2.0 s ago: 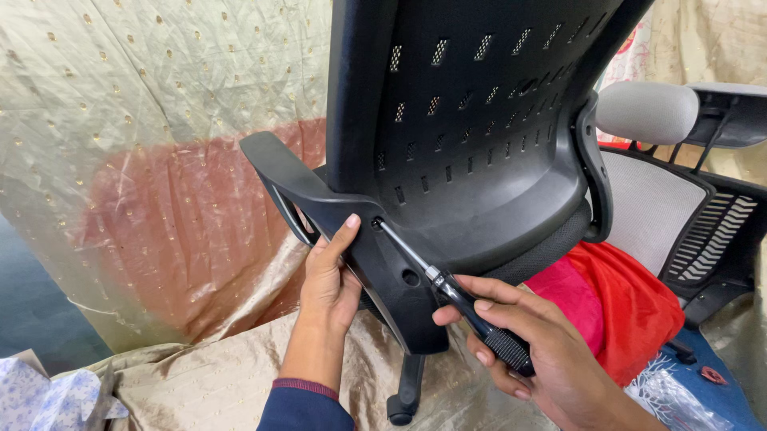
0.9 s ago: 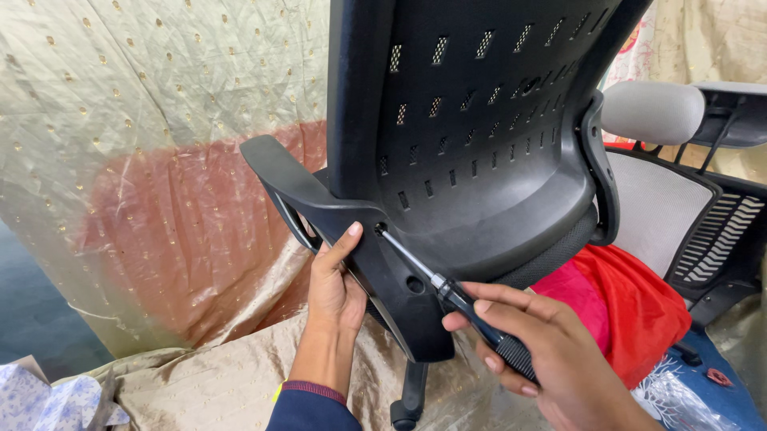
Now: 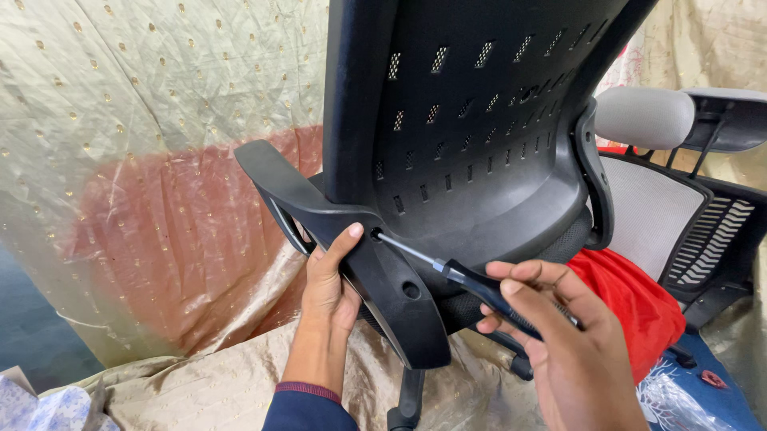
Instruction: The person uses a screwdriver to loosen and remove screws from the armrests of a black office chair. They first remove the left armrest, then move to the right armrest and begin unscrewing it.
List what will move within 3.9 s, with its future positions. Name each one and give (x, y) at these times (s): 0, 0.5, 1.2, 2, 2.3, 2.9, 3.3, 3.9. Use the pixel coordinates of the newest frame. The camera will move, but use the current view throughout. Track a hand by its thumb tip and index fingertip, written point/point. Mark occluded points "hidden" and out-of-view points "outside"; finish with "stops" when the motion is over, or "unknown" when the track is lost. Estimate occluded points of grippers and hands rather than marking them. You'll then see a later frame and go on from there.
right hand: (522, 288)/(513, 279) (471, 325)/(496, 289) (483, 316)/(495, 291) (501, 292)/(521, 268) (488, 311)/(498, 291) (481, 294)/(484, 254) (467, 301)/(482, 255) (478, 301)/(499, 275)

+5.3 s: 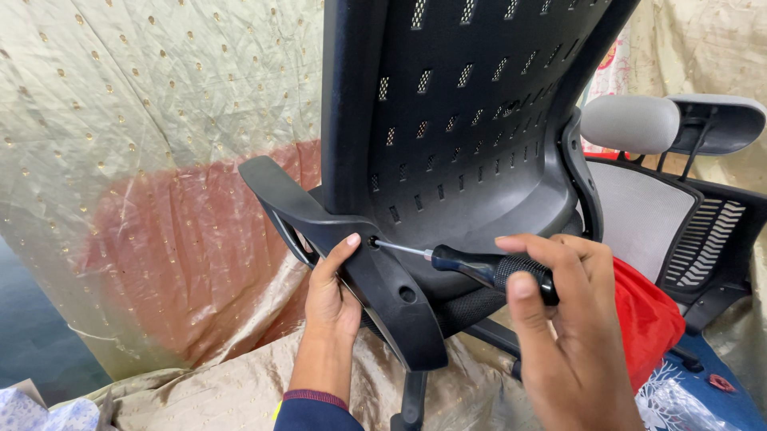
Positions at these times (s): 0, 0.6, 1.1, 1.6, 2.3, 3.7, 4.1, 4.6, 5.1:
black-handled screwdriver: (470, 265) (466, 272) (469, 271) (472, 267) (472, 276) (470, 292) (461, 294) (467, 304) (459, 285)
left hand: (355, 240)/(356, 225) (356, 239)/(358, 226) (356, 239)/(358, 226) (358, 239)/(359, 227) (360, 238)/(359, 227) (360, 240)/(357, 227) (356, 229)/(344, 227) (355, 216)/(343, 224) (361, 219)/(359, 225)
right hand: (521, 283)/(511, 245) (511, 308)/(537, 255) (530, 307)/(562, 261) (521, 297)/(544, 250) (520, 316)/(528, 265) (484, 324)/(471, 282) (483, 296)/(465, 298) (477, 294)/(456, 316) (465, 305)/(452, 264)

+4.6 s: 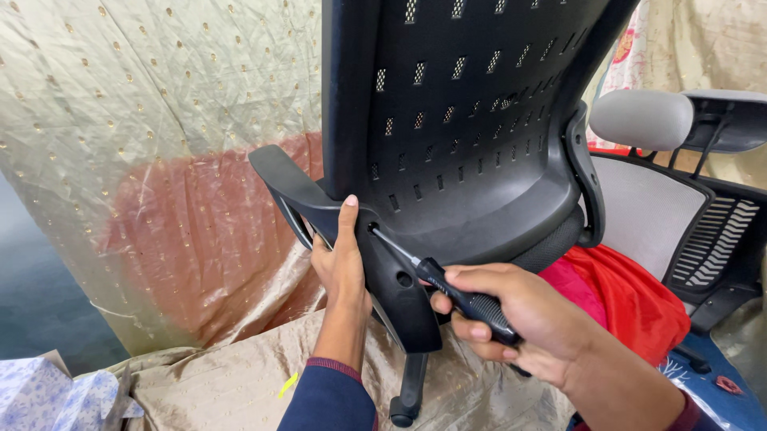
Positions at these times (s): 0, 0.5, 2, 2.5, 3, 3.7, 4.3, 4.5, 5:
black-handled screwdriver: (449, 285) (442, 266) (473, 257) (472, 262) (462, 271) (474, 268) (467, 270) (466, 272) (460, 266)
small metal screw: (373, 227) (378, 226) (398, 232) (400, 235) (392, 238) (387, 245) (384, 245) stops
left hand: (351, 201)/(342, 210) (356, 204)/(357, 211) (369, 215)/(349, 216) (368, 217)/(347, 218) (367, 222)/(354, 218) (365, 231)/(354, 229) stops
right hand: (458, 274)/(440, 296) (445, 284)/(438, 247) (482, 275)/(475, 241) (497, 250)/(500, 238) (475, 299)/(475, 281) (486, 294)/(512, 254) (488, 299)/(516, 241) (495, 307)/(524, 262) (504, 300)/(528, 257)

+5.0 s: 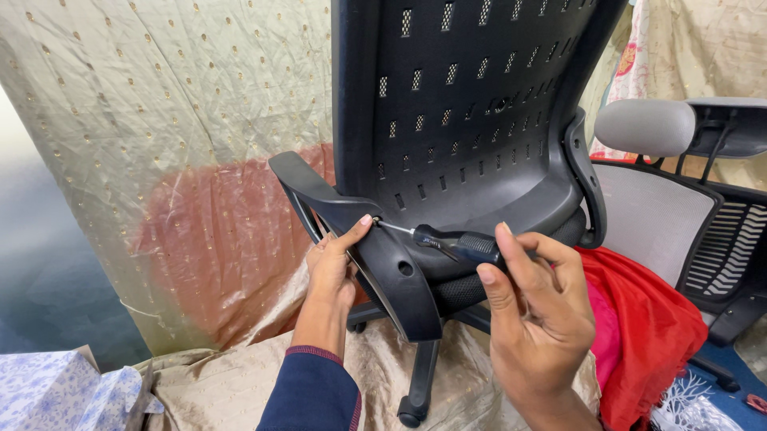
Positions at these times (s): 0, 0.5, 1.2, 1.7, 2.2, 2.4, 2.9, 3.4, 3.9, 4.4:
right hand: (484, 271)/(502, 231) (466, 275)/(500, 235) (478, 266)/(497, 233) (466, 263)/(492, 224) (484, 268)/(498, 214) (464, 268)/(494, 218) (481, 269)/(503, 222) (461, 266)/(491, 219) (484, 254)/(504, 206) (470, 260)/(492, 222)

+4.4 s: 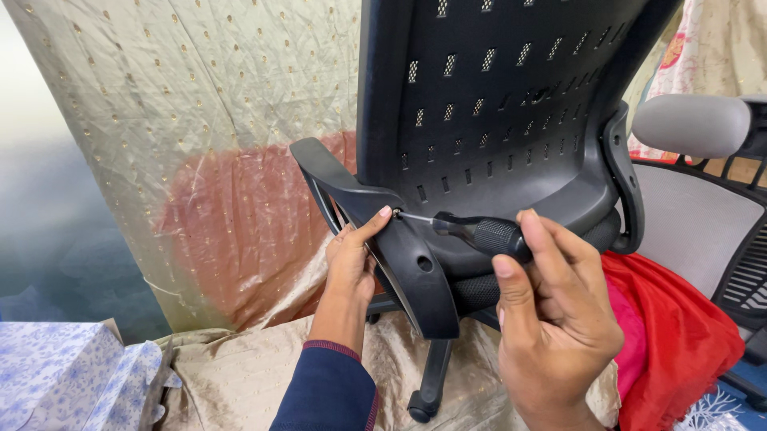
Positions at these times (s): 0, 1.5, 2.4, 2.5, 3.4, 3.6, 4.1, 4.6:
black-handled screwdriver: (463, 229) (467, 230) (464, 235) (464, 243) (461, 271) (456, 274) (457, 269) (473, 257)
right hand: (500, 259)/(526, 220) (516, 263)/(540, 219) (501, 278)/(525, 236) (497, 265)/(516, 229) (470, 301)/(467, 260) (454, 290)/(463, 261) (460, 291)/(463, 256) (513, 254)/(472, 263)

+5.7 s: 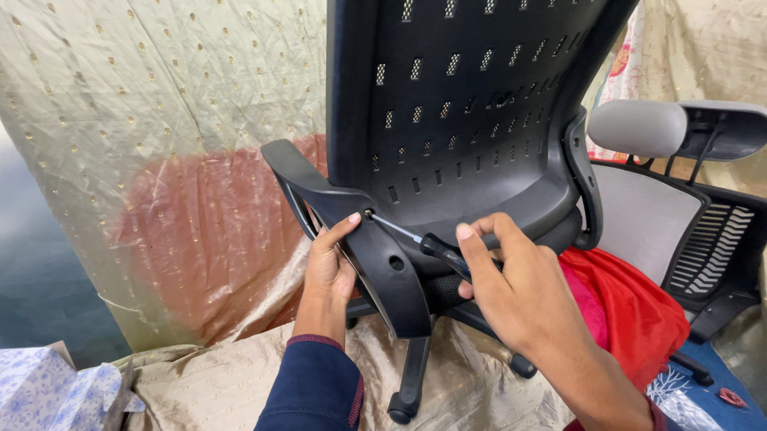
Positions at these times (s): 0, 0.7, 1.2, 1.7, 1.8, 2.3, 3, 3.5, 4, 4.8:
black-handled screwdriver: (440, 250) (440, 239) (430, 237) (438, 230) (437, 230) (434, 227) (435, 225) (424, 235) stops
left hand: (357, 218)/(351, 206) (356, 215)/(354, 205) (352, 216)/(360, 214) (352, 217)/(361, 214) (352, 216)/(361, 215) (352, 217)/(362, 216) (354, 213)/(361, 216) (407, 212)/(434, 238) (399, 213)/(418, 235) (403, 212)/(424, 235)
right hand: (458, 234)/(472, 236) (459, 234)/(501, 225) (434, 270)/(456, 225) (461, 252)/(496, 213) (460, 251)/(499, 210) (473, 258)/(494, 222) (478, 253)/(488, 223) (516, 255)/(542, 194) (556, 215)/(576, 133) (491, 231)/(492, 191)

